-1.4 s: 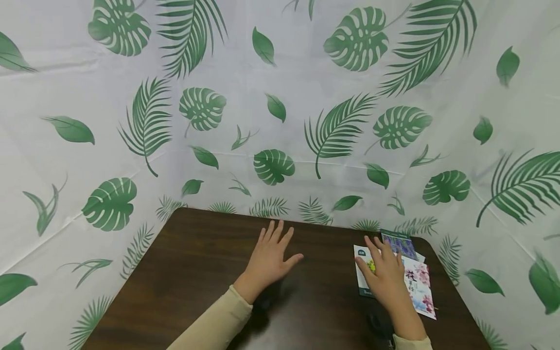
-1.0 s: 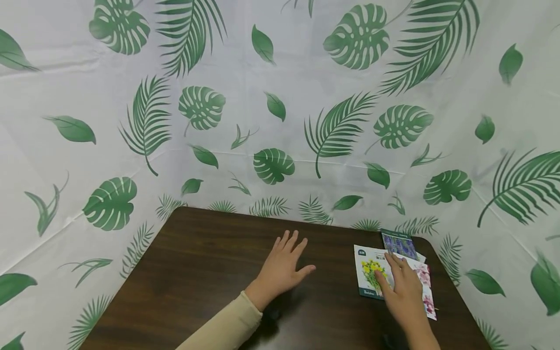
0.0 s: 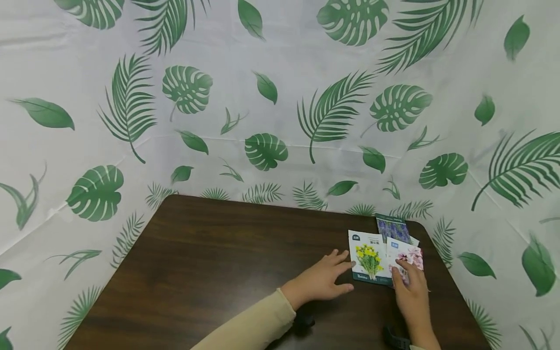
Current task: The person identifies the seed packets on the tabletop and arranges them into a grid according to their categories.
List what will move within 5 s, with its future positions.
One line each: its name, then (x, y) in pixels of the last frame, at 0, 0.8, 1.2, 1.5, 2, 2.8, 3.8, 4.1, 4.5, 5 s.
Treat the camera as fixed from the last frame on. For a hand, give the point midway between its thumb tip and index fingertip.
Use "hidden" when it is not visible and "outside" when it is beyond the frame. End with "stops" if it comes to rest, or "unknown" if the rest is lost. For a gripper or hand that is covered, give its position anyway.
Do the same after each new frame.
yellow flower seed packet: (370, 258) (370, 258) (369, 258) (367, 260) (364, 270) (350, 284) (339, 286) (334, 279) (329, 274) (314, 260)
left hand: (358, 273) (365, 278) (365, 286) (364, 288) (357, 290) (345, 284) (338, 289) (334, 283) (334, 282) (326, 268)
right hand: (398, 264) (409, 269) (405, 269) (399, 270) (398, 271) (397, 272) (396, 273) stops

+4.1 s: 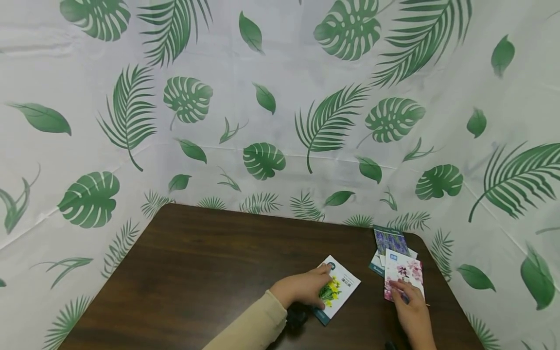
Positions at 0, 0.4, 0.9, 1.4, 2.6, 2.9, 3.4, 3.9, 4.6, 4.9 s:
yellow flower seed packet: (331, 290) (326, 284) (311, 270) (298, 261) (280, 250) (276, 248) (266, 242) (248, 238) stops
left hand: (331, 294) (331, 293) (324, 279) (315, 269) (296, 258) (292, 255) (282, 249) (263, 242) (262, 242) unknown

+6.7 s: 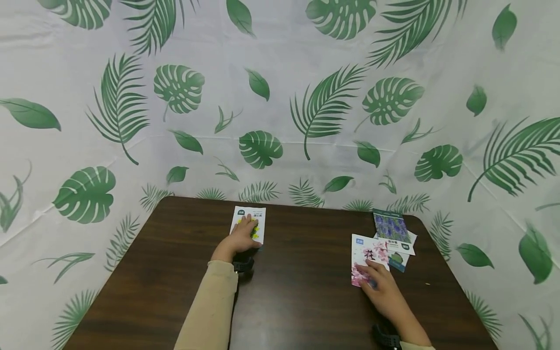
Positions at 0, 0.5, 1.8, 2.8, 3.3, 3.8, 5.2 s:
pink blossom seed packet: (370, 262) (355, 258) (322, 239) (308, 235) (303, 231) (300, 228) (296, 227)
right hand: (360, 273) (345, 270) (317, 250) (307, 249) (302, 249) (299, 250) (309, 241)

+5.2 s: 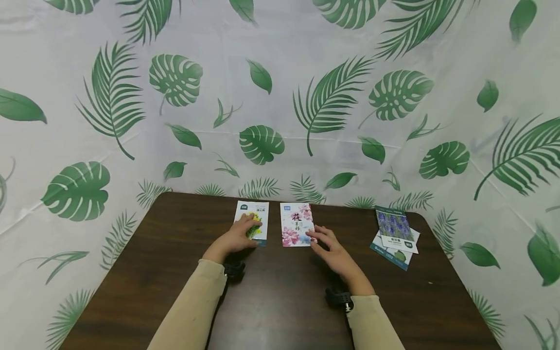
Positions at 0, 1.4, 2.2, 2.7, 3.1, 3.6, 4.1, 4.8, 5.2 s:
lavender seed packet: (396, 228) (395, 228) (375, 233) (359, 237) (347, 237) (340, 243) (334, 244) (334, 245) (336, 249)
right hand: (311, 239) (383, 238) (370, 241) (357, 240) (346, 242) (333, 242) (322, 243) (325, 242) (326, 247)

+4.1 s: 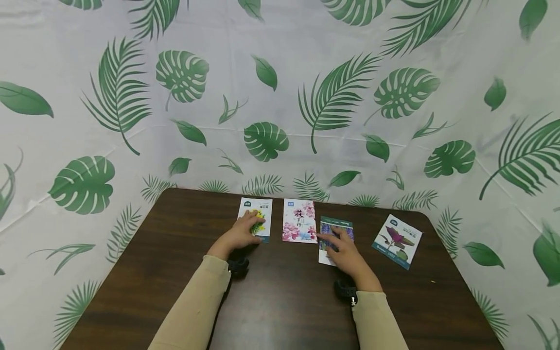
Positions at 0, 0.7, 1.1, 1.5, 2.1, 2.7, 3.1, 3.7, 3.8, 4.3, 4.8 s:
lavender seed packet: (337, 242) (337, 243) (340, 247) (342, 254) (341, 265) (336, 271) (330, 277) (312, 282) (308, 283) (288, 283) (269, 285)
right hand: (325, 241) (328, 240) (329, 245) (331, 251) (331, 263) (325, 268) (317, 273) (299, 280) (295, 281) (274, 283) (267, 288)

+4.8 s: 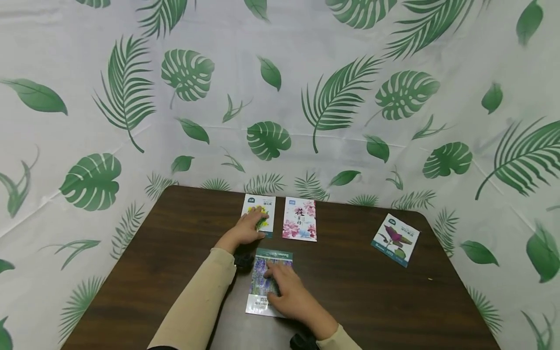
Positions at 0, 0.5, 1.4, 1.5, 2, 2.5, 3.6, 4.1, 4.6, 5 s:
lavender seed packet: (270, 282) (264, 281) (252, 278) (252, 278) (248, 275) stops
right hand: (269, 284) (265, 285) (260, 287) (261, 288) (258, 291) (257, 294) (306, 253) (345, 237) (372, 234) (393, 234)

